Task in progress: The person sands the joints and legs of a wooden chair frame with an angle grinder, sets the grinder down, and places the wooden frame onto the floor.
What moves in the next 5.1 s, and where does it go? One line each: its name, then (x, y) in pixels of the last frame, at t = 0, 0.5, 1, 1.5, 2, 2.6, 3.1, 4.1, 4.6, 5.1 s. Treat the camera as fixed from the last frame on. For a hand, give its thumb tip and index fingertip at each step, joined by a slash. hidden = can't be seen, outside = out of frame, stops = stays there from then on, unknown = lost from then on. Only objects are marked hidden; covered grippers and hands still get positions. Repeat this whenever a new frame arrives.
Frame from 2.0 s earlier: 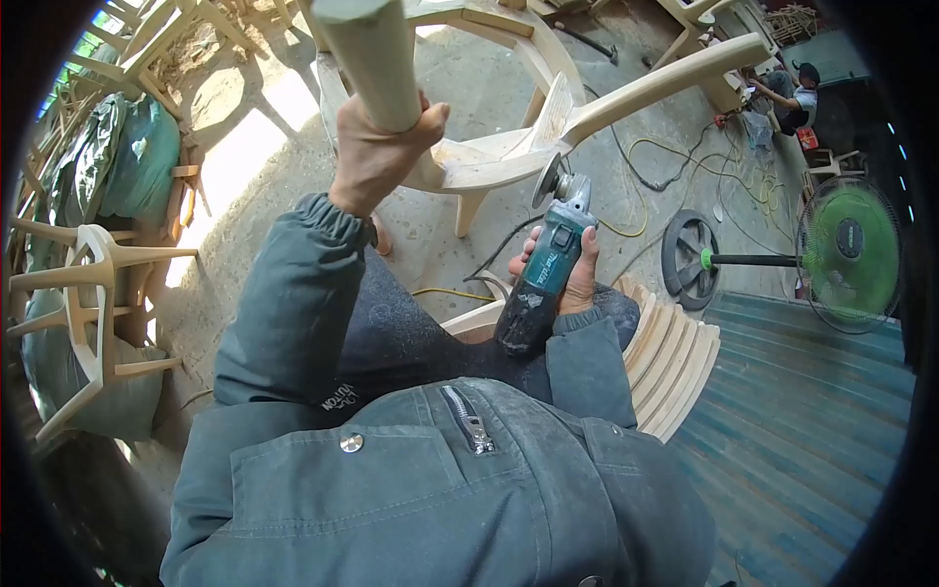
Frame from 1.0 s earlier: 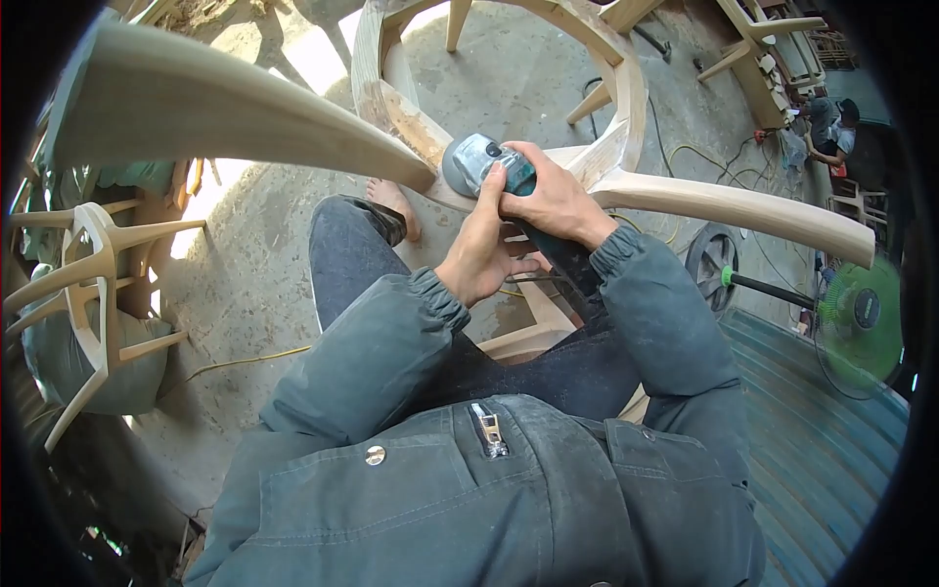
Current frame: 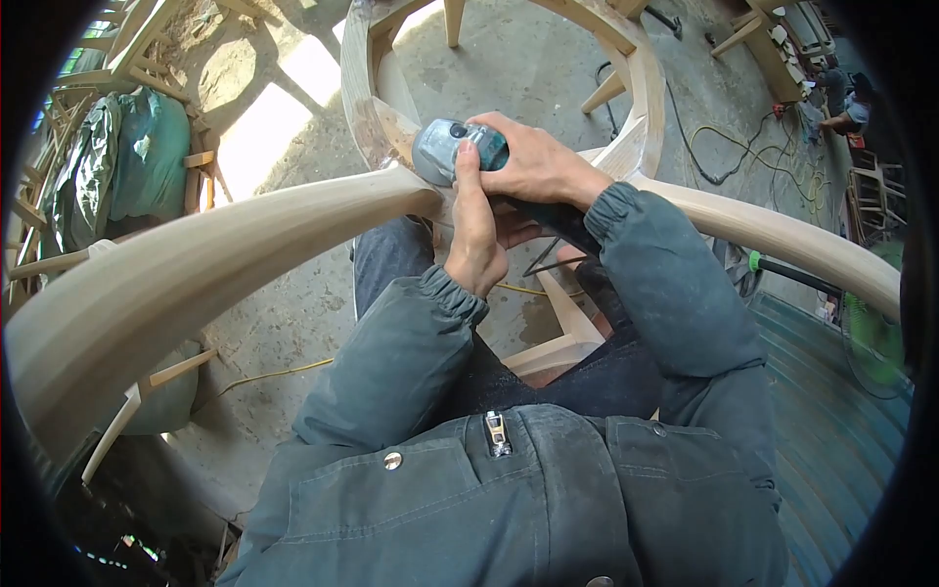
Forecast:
teal angle grinder: (499, 161) (514, 172) (489, 153) (500, 167) (501, 165) (471, 119) (463, 110) (473, 146) (504, 162) (525, 177)
left hand: (460, 143)/(515, 167) (486, 159)/(535, 180) (456, 144)/(506, 154) (464, 158)/(513, 160) (468, 161)/(513, 159) (432, 117)/(471, 115) (420, 108)/(457, 102) (433, 145)/(492, 142) (466, 162)/(516, 156) (488, 175)/(535, 176)
right hand: (468, 175)/(475, 125) (492, 195)/(494, 144) (465, 176)/(468, 127) (476, 188)/(484, 137) (478, 187)/(487, 139) (442, 139)/(464, 102) (428, 126)/(454, 89) (448, 165)/(467, 118) (477, 182)/(496, 133) (496, 195)/(517, 152)

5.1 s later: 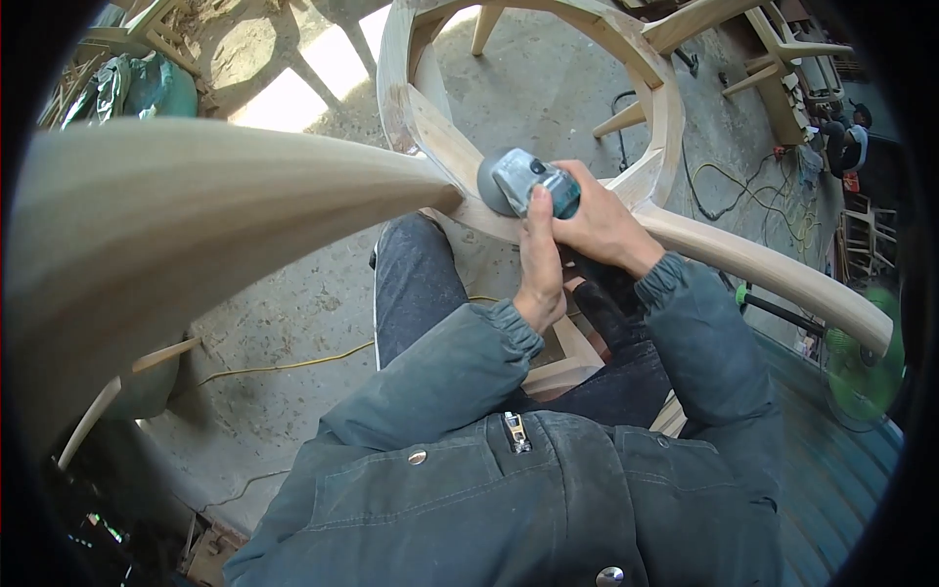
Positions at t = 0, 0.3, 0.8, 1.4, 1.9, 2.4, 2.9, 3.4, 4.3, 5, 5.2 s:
teal angle grinder: (560, 200) (609, 270) (597, 279) (535, 192) (550, 204) (571, 268) (556, 264) (541, 272) (614, 401) (664, 410) (657, 411)
round wooden chair frame with four legs: (484, 216) (484, 216) (536, 236) (505, 191) (514, 197) (510, 192) (503, 204) (491, 255) (575, 309) (688, 374) (708, 430)
left hand: (528, 193)/(565, 199) (603, 266)/(600, 263) (126, 369)/(267, 22) (155, 496)/(246, 105) (125, 463)/(257, 110) (115, 428)/(241, 108) (91, 396)/(274, 84) (129, 364)/(272, 88) (218, 248)/(264, 259) (832, 365)/(836, 295) (813, 357)/(882, 292)
right hand: (536, 215)/(553, 173) (589, 268)/(616, 226) (622, 205)/(565, 230) (511, 116)/(488, 171) (527, 122)/(496, 180) (569, 189)/(528, 242) (560, 182)/(507, 230) (561, 186)/(495, 225) (666, 388)/(602, 357) (716, 404)/(677, 378) (710, 404)/(678, 374)

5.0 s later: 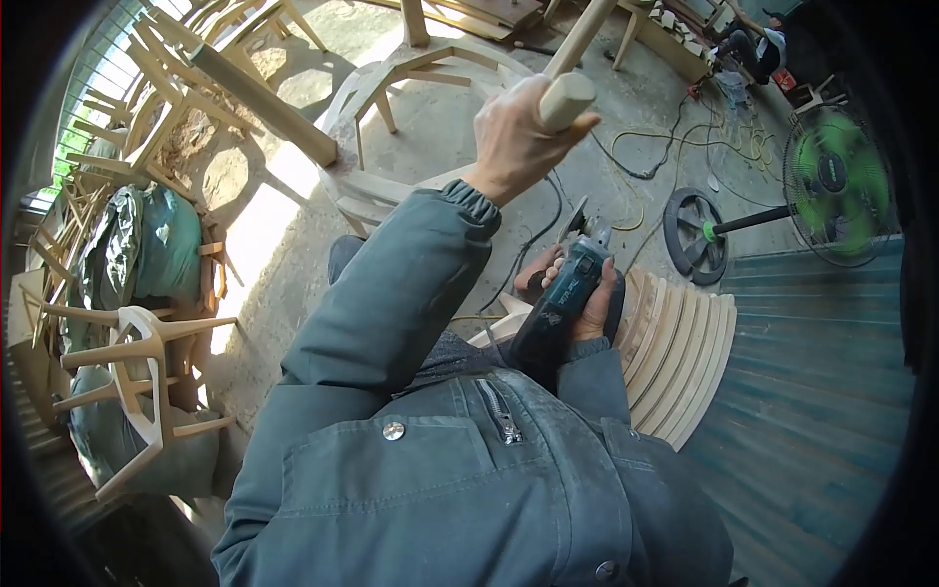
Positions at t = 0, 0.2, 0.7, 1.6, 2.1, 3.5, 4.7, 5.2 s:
teal angle grinder: (569, 286) (574, 297) (572, 295) (525, 299) (451, 236) (406, 221) (396, 222) (399, 209)
round wooden chair frame with four legs: (433, 183) (453, 197) (430, 195) (409, 217) (364, 217) (403, 186) stops
left hand: (585, 116)/(540, 83) (508, 117)/(452, 51) (219, 51)/(214, 46) (247, 218)/(234, 225) (263, 162)/(267, 162) (372, 204)/(408, 226) (360, 211)/(399, 222) (367, 196)/(402, 205)
right hand: (615, 258)/(567, 256) (621, 268)/(578, 260) (620, 269)/(571, 266) (565, 270)/(523, 265) (440, 209)/(446, 205) (381, 224)/(398, 199) (370, 228)/(385, 201) (380, 215)/(391, 190)

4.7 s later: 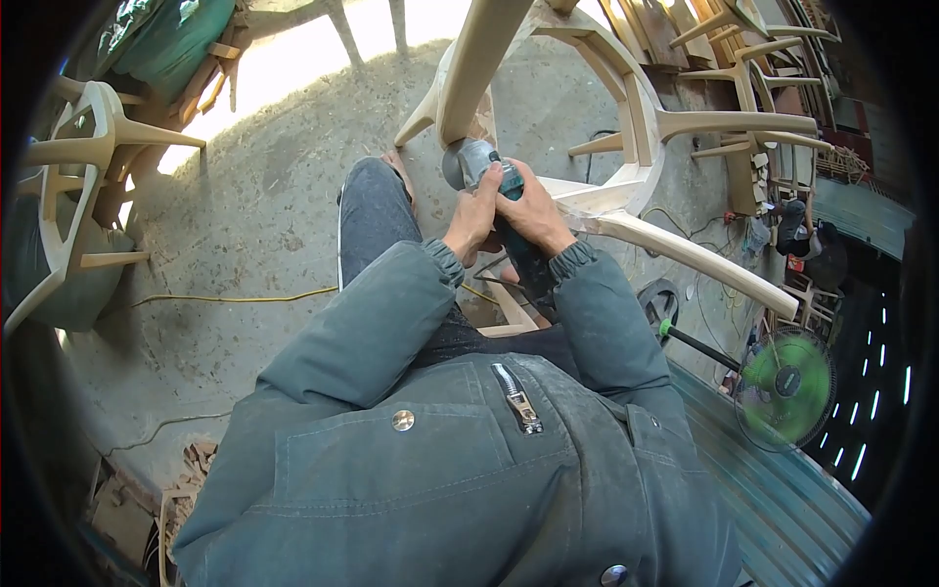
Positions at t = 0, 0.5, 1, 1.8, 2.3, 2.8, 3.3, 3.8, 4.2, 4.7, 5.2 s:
teal angle grinder: (509, 198) (520, 187) (525, 197) (520, 187) (525, 196) (490, 184) (498, 206) (561, 270) (573, 278) (578, 276) (584, 258)
left hand: (491, 164)/(498, 190) (510, 155)/(514, 177) (521, 164)/(526, 197) (519, 138)/(513, 176) (521, 149)/(519, 180) (471, 147)/(482, 174) (497, 156)/(496, 187) (587, 232)/(568, 257) (599, 247)/(573, 266) (606, 242)/(582, 265) (608, 231)/(579, 249)
right hand: (486, 189)/(506, 162) (501, 180)/(515, 154) (504, 188)/(525, 164) (504, 160)/(521, 147) (505, 173)/(524, 157) (463, 171)/(491, 149) (480, 178)/(508, 161) (557, 242)/(575, 234) (564, 254)/(586, 250) (575, 253)/(592, 252) (579, 244)/(592, 241)

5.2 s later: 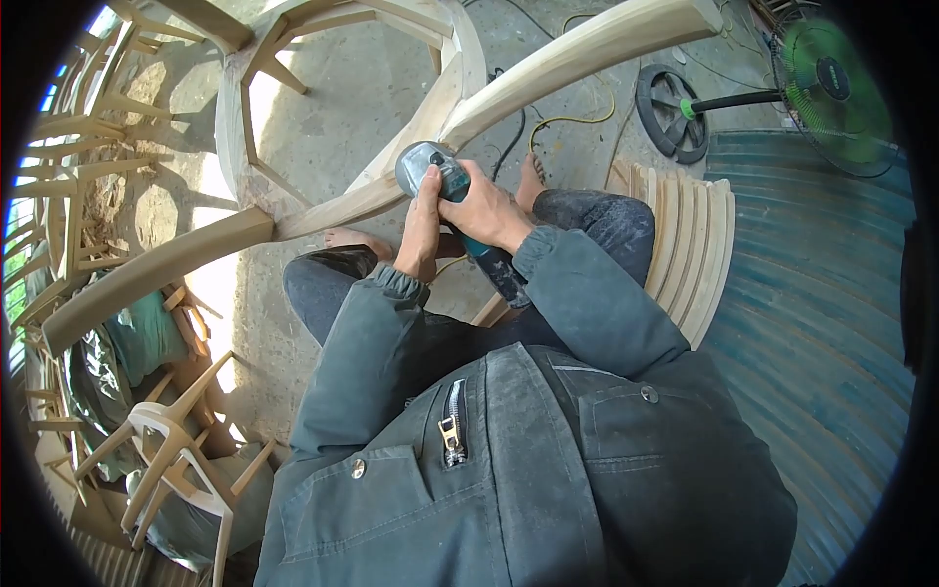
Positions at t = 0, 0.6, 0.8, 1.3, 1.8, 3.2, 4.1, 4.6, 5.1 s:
teal angle grinder: (458, 198) (450, 214) (455, 217) (473, 212) (463, 201) (472, 216) (500, 221) (543, 225) (504, 195)
round wooden chair frame with four legs: (374, 183) (374, 183) (374, 183) (374, 183) (374, 183) (374, 183) (373, 198) (376, 200) (408, 177)
left hand: (430, 167)/(455, 189) (422, 189)/(445, 202) (429, 195)/(451, 210) (455, 200)/(468, 208) (436, 170)/(459, 193) (454, 199)/(473, 212) (113, 276)/(95, 280) (124, 319)/(131, 330) (207, 313)/(209, 332)
right hand: (434, 199)/(462, 165) (428, 223)/(457, 186) (428, 226)/(458, 188) (456, 224)/(468, 171) (433, 199)/(461, 162) (457, 232)/(466, 187) (485, 245)/(483, 192) (534, 232)/(526, 184) (520, 151)/(502, 161)

